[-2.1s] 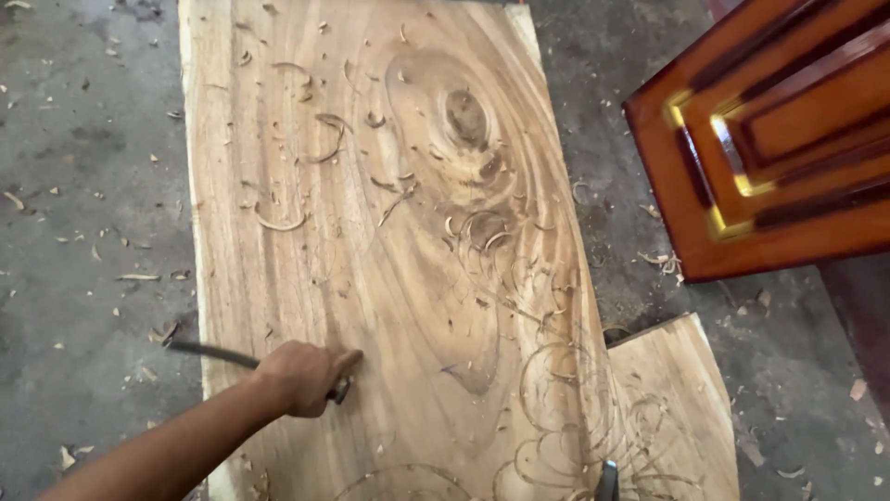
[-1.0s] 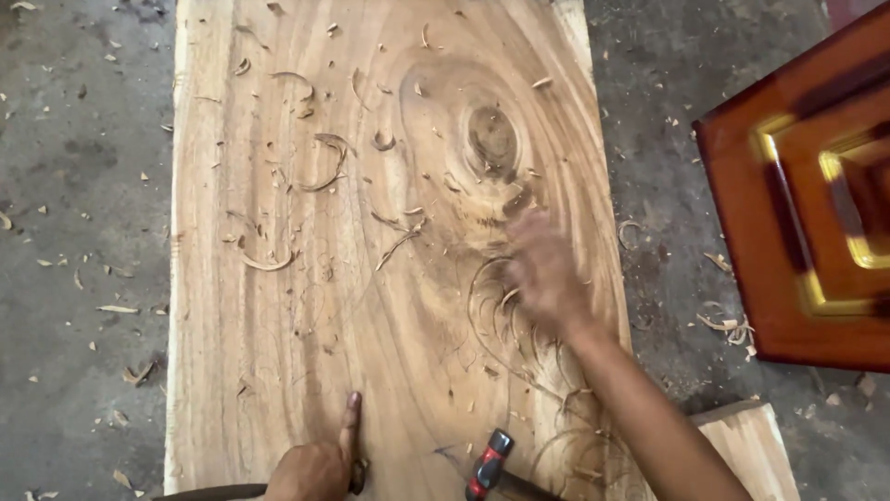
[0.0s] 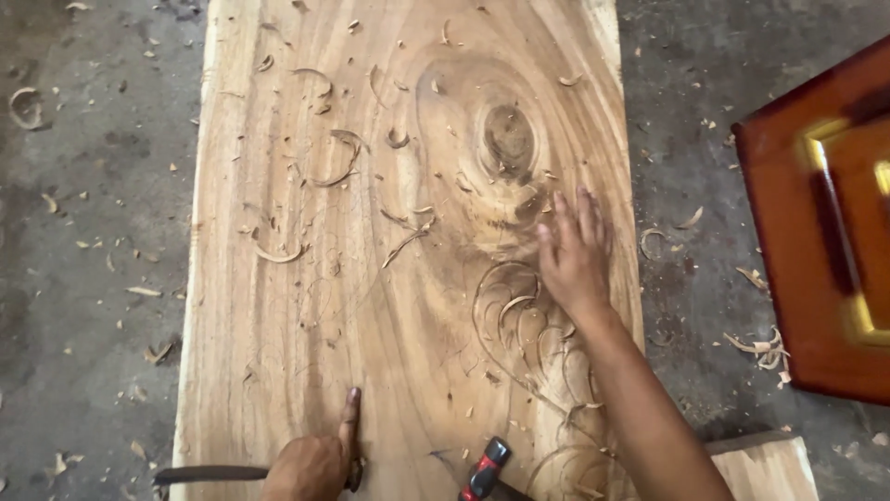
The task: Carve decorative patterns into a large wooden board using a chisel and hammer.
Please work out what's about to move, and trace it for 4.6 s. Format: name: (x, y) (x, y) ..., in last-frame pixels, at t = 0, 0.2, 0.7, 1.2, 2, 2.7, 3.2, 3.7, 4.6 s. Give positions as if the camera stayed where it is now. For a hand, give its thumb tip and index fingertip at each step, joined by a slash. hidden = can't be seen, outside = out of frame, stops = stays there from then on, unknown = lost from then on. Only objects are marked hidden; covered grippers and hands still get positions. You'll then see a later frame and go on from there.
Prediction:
long steel chisel with wooden handle: (259, 473) (256, 486) (364, 403) (147, 261) (222, 269) (141, 385) (147, 376) (418, 261) (538, 180)
red and black hammer with wooden handle: (506, 488) (506, 488) outside outside outside (561, 439) (559, 437) (571, 459) (563, 460)
left hand: (332, 450)/(342, 391) (326, 450)/(334, 388) (409, 412)/(389, 364) (233, 292)/(236, 270) (267, 306)/(278, 298) (223, 419)/(227, 397) (223, 417)/(225, 397) (467, 258)/(454, 257) (583, 181)/(549, 190)
right hand: (538, 227)/(561, 196) (486, 337)/(478, 311) outside/(520, 482) outside/(523, 498) outside (502, 443)/(503, 419) unknown

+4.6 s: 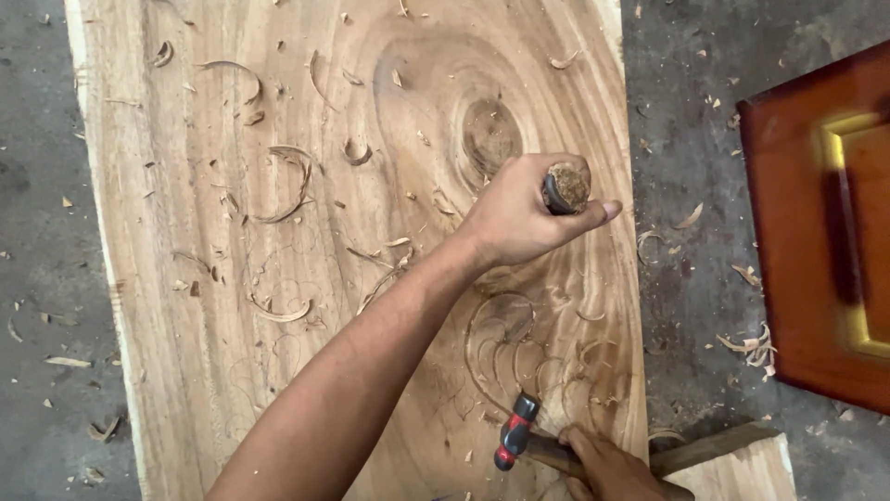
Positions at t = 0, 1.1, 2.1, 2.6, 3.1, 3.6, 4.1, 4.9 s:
long steel chisel with wooden handle: (548, 205) (560, 199) (538, 202) (516, 195) (491, 199) (469, 220) (457, 224) (447, 233)
red and black hammer with wooden handle: (570, 458) (811, 190) (839, 168) (794, 134) (674, 132) (594, 109) (516, 167) (673, 37)
left hand: (612, 210)/(563, 218) (596, 197)/(588, 204) (564, 191)/(559, 200) (547, 182)/(542, 198) (525, 166)/(520, 172) (501, 177)/(499, 188) (487, 168)/(485, 180) (465, 173)/(463, 189)
right hand: (573, 481)/(564, 437) (742, 190)/(764, 191) (789, 127)/(822, 130) (777, 104)/(825, 96) (635, 128)/(648, 117) (578, 150)/(594, 81) (544, 181)/(523, 156) outside

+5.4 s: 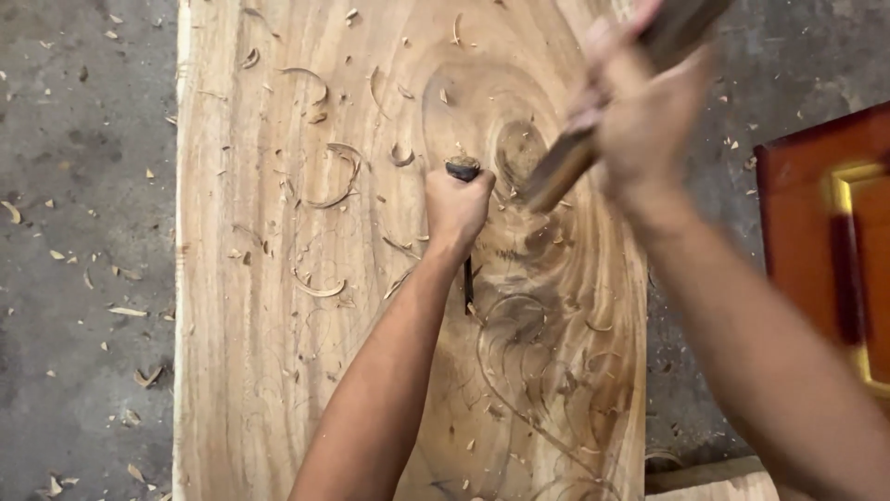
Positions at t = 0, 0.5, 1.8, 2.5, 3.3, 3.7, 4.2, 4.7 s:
long steel chisel with wooden handle: (466, 225) (467, 230) (479, 236) (492, 251) (497, 258) (499, 258) (426, 327) (514, 246)
red and black hammer with wooden handle: (647, 67) (630, 83) (685, 83) (572, 199) (586, 209) (601, 192) (586, 313) (587, 329)
left hand: (488, 179)/(487, 192) (488, 177)/(483, 192) (511, 196)/(511, 203) (529, 204)/(528, 210) (527, 220)/(529, 218) (538, 226)/(536, 231) (480, 303)/(475, 305) (560, 203)/(546, 217)
right hand: (610, 26)/(626, 32) (586, 73)/(601, 66) (613, 114)/(619, 114) (588, 226)/(577, 216) (604, 227)/(595, 218) (597, 218)/(599, 212) (578, 328)/(586, 327) (583, 352)/(588, 320)

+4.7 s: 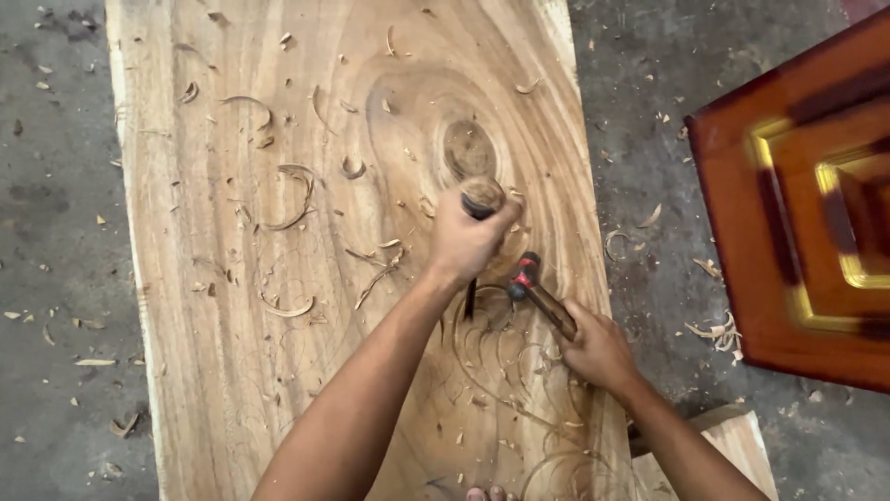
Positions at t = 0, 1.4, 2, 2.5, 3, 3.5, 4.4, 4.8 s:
long steel chisel with wooden handle: (476, 244) (527, 252) (517, 262) (498, 267) (500, 271) (497, 284) (506, 271) (506, 276)
red and black hammer with wooden handle: (559, 315) (675, 218) (589, 247) (574, 247) (577, 253) (581, 259) (751, 233) (794, 256)
left hand: (515, 197)/(503, 212) (557, 233)/(552, 245) (545, 238)/(546, 241) (524, 255)/(531, 251) (527, 257)/(533, 255) (534, 266)/(545, 246) (532, 266)/(532, 275) (531, 269)/(529, 277)
right hand: (559, 337)/(559, 306) (632, 231)/(641, 219) (607, 264)/(592, 249) (597, 262)/(591, 244) (592, 287)/(591, 274) (599, 299)/(583, 261) (729, 213)/(734, 242) (779, 202)/(771, 232)

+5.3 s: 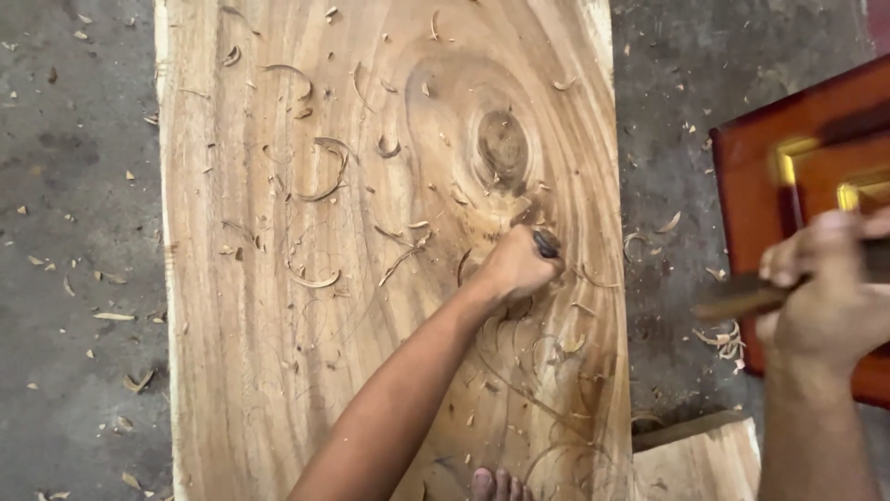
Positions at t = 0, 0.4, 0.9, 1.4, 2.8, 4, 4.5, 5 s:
long steel chisel with wooden handle: (523, 271) (510, 275) (505, 281) (487, 289) (496, 291) (460, 317) stops
red and black hammer with wooden handle: (827, 271) (728, 262) (679, 270) (648, 280) (607, 270) (573, 316) (557, 317) (540, 322)
left hand: (552, 265)/(554, 275) (547, 268)/(533, 280) (536, 274)/(525, 283) (530, 266)/(525, 268) (523, 284)/(515, 287) (498, 306)/(501, 304) (502, 304)/(499, 302) (491, 319)/(496, 317)
right hand: (792, 221)/(818, 219) (695, 261)/(711, 252) (668, 275)/(669, 264) (648, 295)/(635, 274) (598, 304)/(595, 299) (579, 334)/(571, 310) (557, 344)/(560, 303) (548, 355)/(549, 310)

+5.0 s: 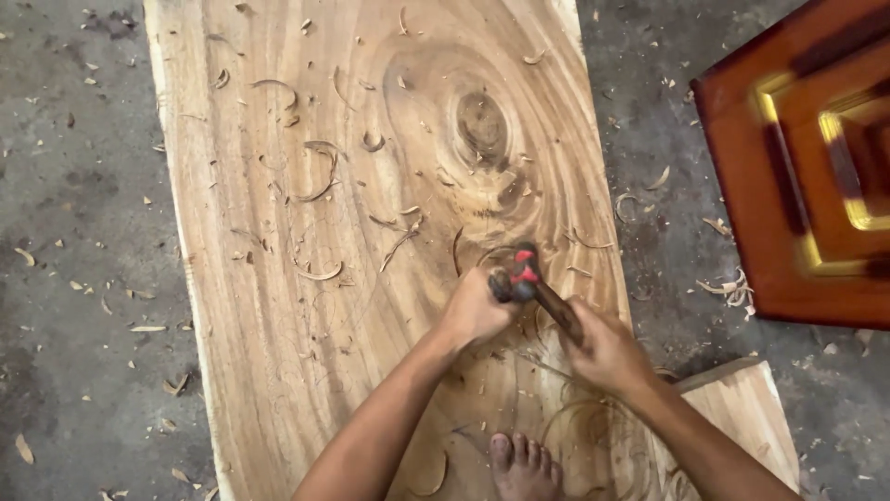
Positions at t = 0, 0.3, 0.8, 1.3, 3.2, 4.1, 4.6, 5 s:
long steel chisel with wooden handle: (478, 315) (482, 317) (483, 320) (467, 331) (467, 346) (471, 349) (463, 351) (457, 361)
red and black hammer with wooden handle: (560, 312) (807, 305) (824, 306) (789, 313) (549, 344) (824, 341) (803, 334) (597, 353)
left hand: (510, 311)/(514, 310) (517, 300)/(506, 308) (517, 305)/(510, 306) (506, 315)/(499, 317) (517, 333)/(511, 332) (511, 334)/(501, 334) (505, 342)/(498, 342) (498, 359)/(494, 358)
right hand: (572, 344)/(569, 299) (688, 258)/(695, 247) (794, 263)/(818, 274) (721, 300)/(728, 303) (567, 369)/(561, 345) (728, 310)/(743, 309) (734, 313)/(743, 317) (599, 368)/(592, 354)

